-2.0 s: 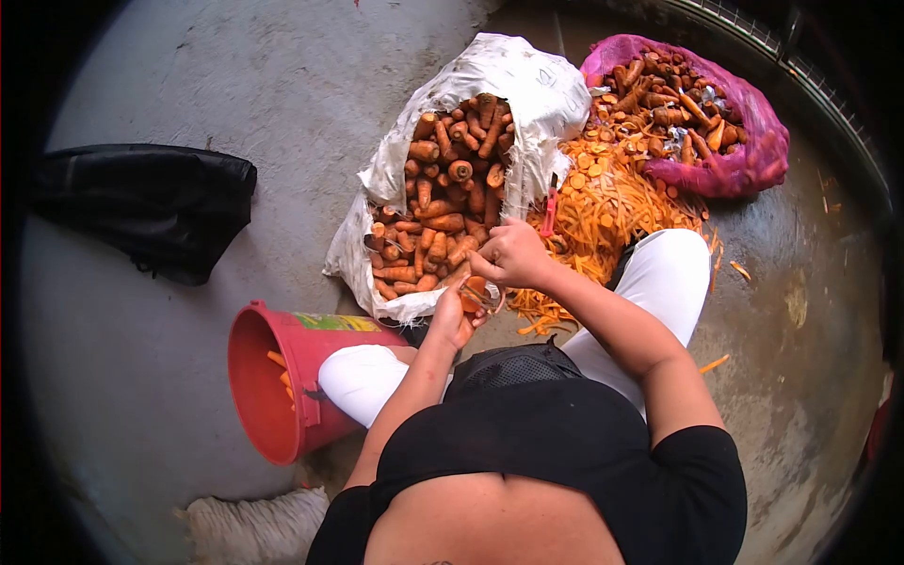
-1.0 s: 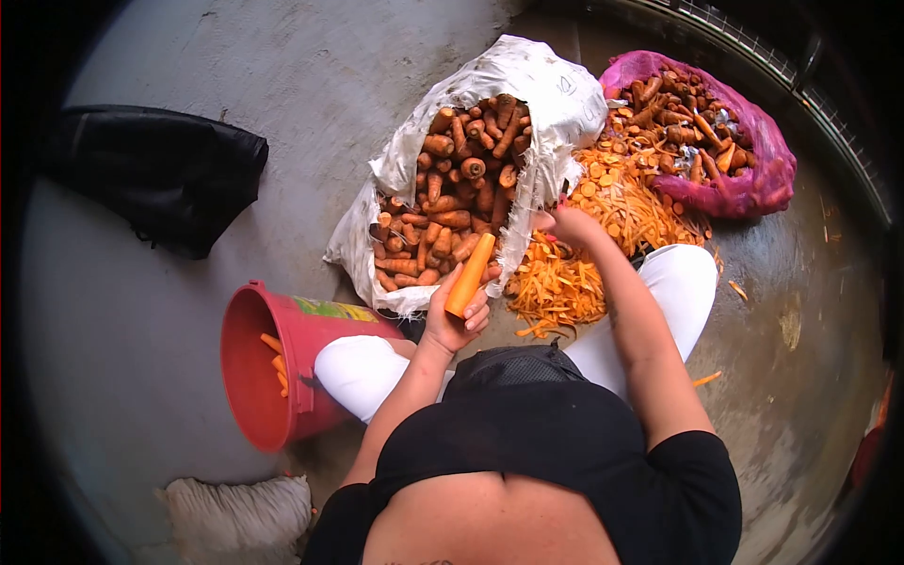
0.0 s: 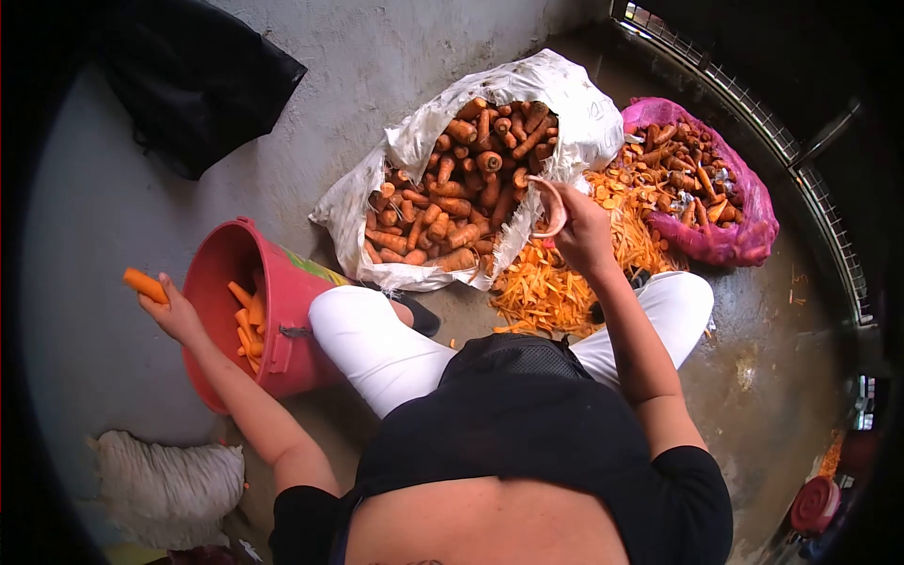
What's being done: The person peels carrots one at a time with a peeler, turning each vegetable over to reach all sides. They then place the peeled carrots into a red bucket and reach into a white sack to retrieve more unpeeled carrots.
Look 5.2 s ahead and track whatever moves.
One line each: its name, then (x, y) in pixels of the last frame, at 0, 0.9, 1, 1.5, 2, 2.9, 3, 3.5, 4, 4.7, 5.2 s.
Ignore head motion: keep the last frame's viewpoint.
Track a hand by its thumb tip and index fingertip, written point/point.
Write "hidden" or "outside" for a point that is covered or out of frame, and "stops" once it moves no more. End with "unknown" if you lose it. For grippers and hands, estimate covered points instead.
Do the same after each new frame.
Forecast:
pale Y-shaped peeler: (547, 206) (526, 277) (516, 267) (472, 235) (499, 205) (510, 206) (508, 207) (508, 206) (490, 194) (562, 229) (557, 217)
red-handled knife: (548, 242) (548, 242) (548, 242) (548, 242) (548, 242) (548, 242) (548, 242) (548, 242) (548, 242) (557, 229) (549, 213)
left hand: (161, 273)/(143, 280) (403, 192)/(397, 179) (404, 187)/(396, 174) (408, 198)/(402, 188) (419, 208)/(415, 196) (420, 200)/(413, 190) (423, 197)/(417, 187) (425, 204)/(420, 193) (426, 211)/(428, 172) (461, 192)/(456, 179) (451, 172)/(452, 167)
right hand: (542, 204)/(545, 189) (531, 278)/(536, 279) (519, 271)/(524, 272) (476, 237)/(480, 233) (489, 211)/(509, 211) (500, 212)/(500, 214) (499, 215)/(501, 216) (494, 205)/(516, 205) (479, 198)/(479, 206) (556, 228)/(565, 231) (547, 217)/(558, 221)

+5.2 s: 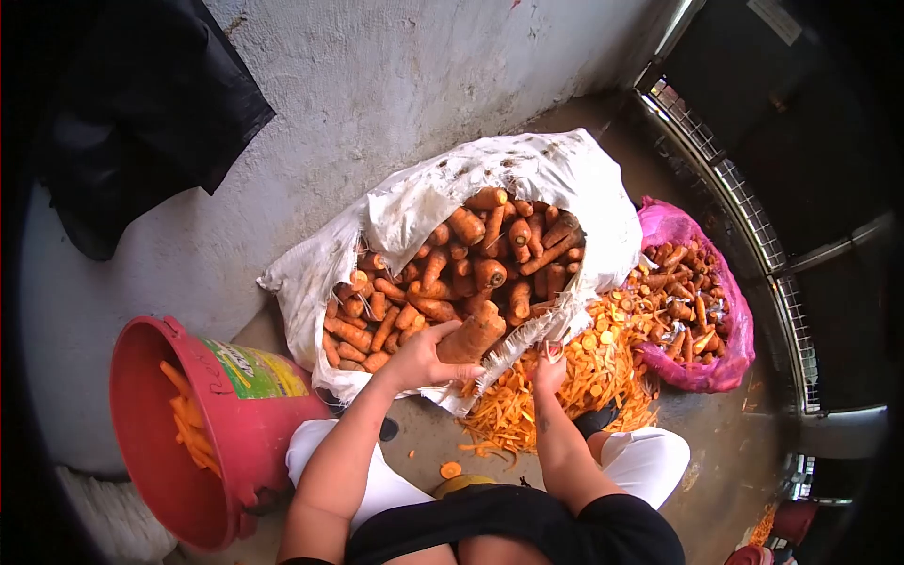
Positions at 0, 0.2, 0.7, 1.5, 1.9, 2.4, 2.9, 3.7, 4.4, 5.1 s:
large thick carrot: (472, 336) (464, 330) (457, 355) (451, 350) (454, 350) (457, 350) (460, 352) (473, 371) (476, 386) (444, 409)
pale Y-shaped peeler: (552, 352) (556, 371) (547, 455) (498, 454) (500, 448) (503, 440) (504, 436) (515, 439) (527, 445) (555, 429)
red-handled knife: (545, 346) (558, 359) (534, 424) (479, 426) (482, 419) (483, 411) (487, 410) (500, 417) (510, 427) (544, 424)
left hand: (478, 372)/(468, 333) (471, 369)/(457, 333) (443, 402)/(431, 382) (405, 405)/(410, 388) (402, 405)/(409, 390) (408, 404)/(410, 389) (414, 407)/(415, 397) (442, 433)/(437, 414) (458, 466)/(457, 425) (426, 499)/(442, 480)
right hand: (542, 352)/(552, 355) (548, 371)/(556, 370) (537, 441)/(539, 430) (490, 448)/(488, 449) (491, 441)/(489, 443) (489, 436)/(486, 417) (492, 435)/(491, 423) (502, 439)/(504, 433) (514, 447)/(520, 440) (547, 431)/(549, 425)

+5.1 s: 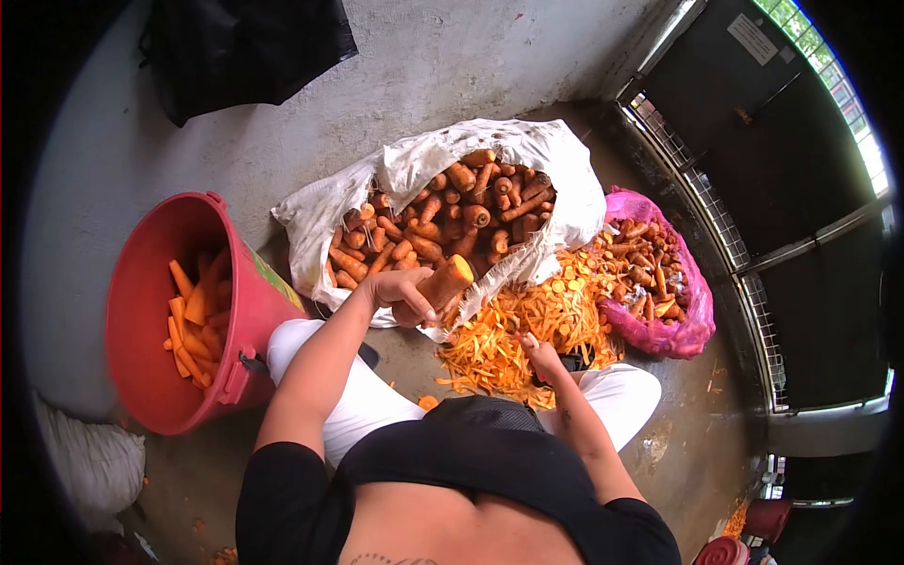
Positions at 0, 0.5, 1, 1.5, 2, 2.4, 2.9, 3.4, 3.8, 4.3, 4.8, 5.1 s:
large thick carrot: (439, 288) (429, 293) (455, 285) (461, 279) (460, 279) (463, 280) (460, 291) (450, 290) (454, 291) (458, 274) stops
pale Y-shaped peeler: (530, 342) (516, 337) (520, 330) (500, 335) (500, 329) (505, 324) (504, 327) (538, 332) (506, 360) (498, 336) stops
red-handled knife: (520, 338) (507, 325) (506, 304) (482, 301) (484, 300) (490, 295) (488, 303) (529, 312) (487, 321) (481, 301) stops
left hand: (429, 320)/(442, 312) (426, 338)/(447, 314) (444, 311)/(458, 283) (460, 300)/(453, 275) (454, 300)/(452, 275) (457, 298)/(455, 278) (451, 317)/(455, 296) (455, 307)/(462, 287) (459, 294)/(460, 276) (459, 285)/(451, 266) stops
right hand: (523, 339)/(524, 342) (511, 331)/(514, 345) (509, 319)/(510, 318) (492, 324)/(495, 318) (494, 320)/(498, 320) (498, 317)/(503, 315) (500, 320)/(506, 315) (534, 329)/(536, 327) (502, 342)/(510, 333) (491, 325)/(504, 320) stops

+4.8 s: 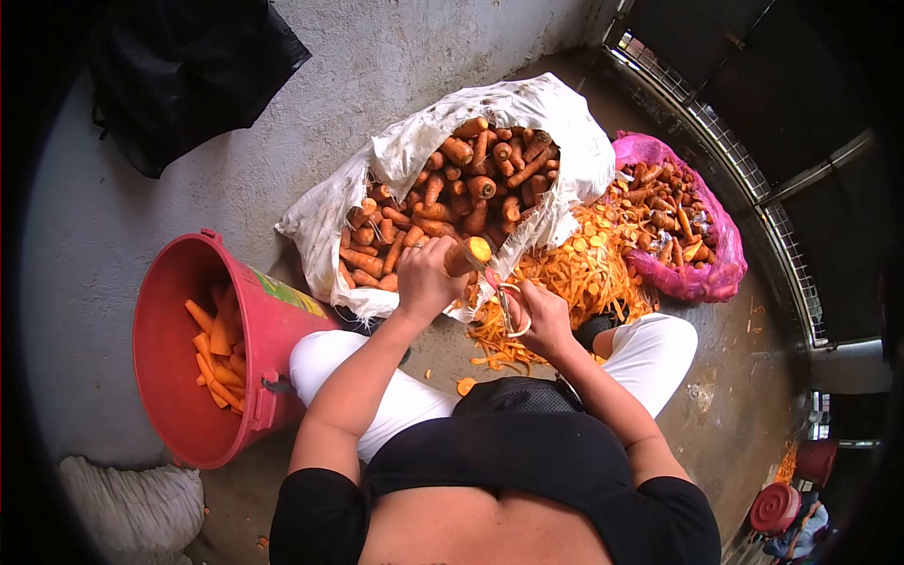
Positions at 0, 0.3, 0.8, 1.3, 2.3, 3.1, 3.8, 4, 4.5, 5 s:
large thick carrot: (465, 256) (465, 256) (478, 270) (471, 264) (478, 290) (478, 296) (475, 288) (481, 278) (476, 259) (478, 261)
pale Y-shaped peeler: (514, 309) (514, 310) (536, 283) (544, 297) (551, 320) (550, 334) (572, 297) (540, 319) (523, 309) (525, 301)
red-handled knife: (490, 275) (490, 276) (519, 264) (542, 286) (501, 301) (495, 314) (542, 267) (503, 287) (492, 279) (494, 275)
left hand: (471, 267)/(453, 253) (472, 267)/(454, 253) (479, 281)/(469, 259) (484, 281)/(475, 260) (472, 328)/(484, 313) (466, 335)/(485, 316) (472, 324)/(480, 311) (486, 300)/(480, 276) (473, 273)/(461, 248) (469, 278)/(461, 252)
right hand: (507, 300)/(517, 296) (506, 300)/(515, 296) (529, 278)/(536, 282) (551, 283)/(553, 282) (536, 308)/(545, 302) (535, 323)/(543, 314) (565, 290)/(566, 285) (532, 309)/(541, 304) (515, 301)/(527, 301) (516, 292)/(523, 294)

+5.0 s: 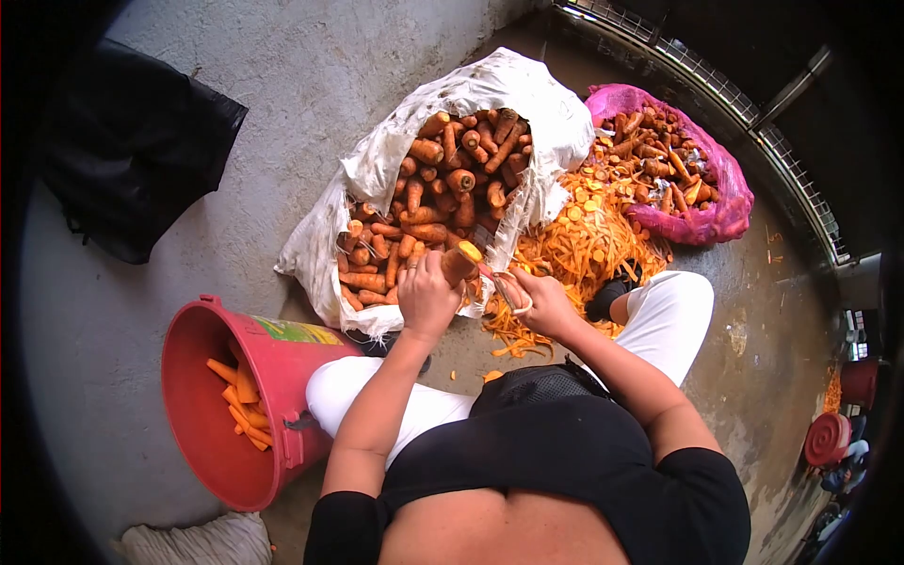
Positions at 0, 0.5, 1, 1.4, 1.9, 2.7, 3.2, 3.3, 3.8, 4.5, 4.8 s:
large thick carrot: (459, 263) (455, 265) (424, 262) (426, 276) (413, 250) (444, 272) (462, 295) (465, 299) (501, 298) (521, 307) (521, 311)
pale Y-shaped peeler: (514, 294) (510, 283) (544, 274) (546, 274) (547, 278) (631, 226) (628, 223) (630, 222) (580, 256) (560, 323) (553, 321)
red-handled knife: (484, 270) (487, 265) (533, 263) (538, 265) (539, 267) (534, 260) stops
left hand: (454, 282)/(439, 258) (462, 279)/(442, 259) (444, 267)/(423, 250) (447, 255)/(427, 245) (442, 248)/(428, 245) (426, 244)/(453, 252) (438, 264)/(479, 266) (441, 269)/(484, 271) (487, 274)/(509, 279) (510, 281)/(530, 286) (514, 284)/(533, 289)
right hand: (502, 287)/(511, 287) (512, 281)/(519, 285) (537, 272)/(542, 275) (543, 275)/(545, 286) (543, 274)/(545, 282) (623, 217)/(626, 218) (639, 228)/(629, 218) (640, 225)/(627, 213) (581, 241)/(585, 264) (558, 283)/(573, 295) (552, 281)/(564, 295)

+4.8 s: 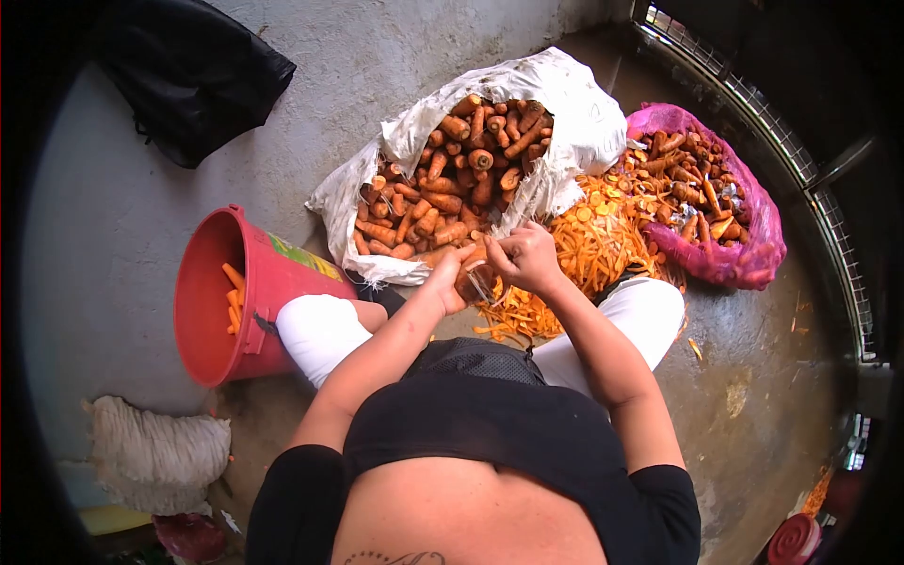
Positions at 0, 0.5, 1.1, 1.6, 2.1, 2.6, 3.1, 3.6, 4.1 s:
large thick carrot: (473, 273) (474, 276) (479, 273) (464, 256) (472, 264) (459, 254) (468, 266) stops
pale Y-shaped peeler: (483, 280) (485, 284) (510, 213) (498, 243) (482, 273) (516, 190) (482, 275) (544, 203) (477, 276)
left hand: (472, 246)/(490, 256) (476, 244)/(492, 252) (477, 245)/(495, 259) (455, 230)/(477, 236) (466, 235)/(486, 246) (450, 230)/(475, 240) (462, 237)/(482, 245) stops
right hand: (489, 241)/(503, 259) (486, 245)/(500, 260) (519, 190)/(531, 218) (508, 211)/(516, 239) (486, 234)/(499, 251) (527, 193)/(529, 199) (491, 238)/(505, 253) (558, 178)/(564, 204) (487, 235)/(504, 253)

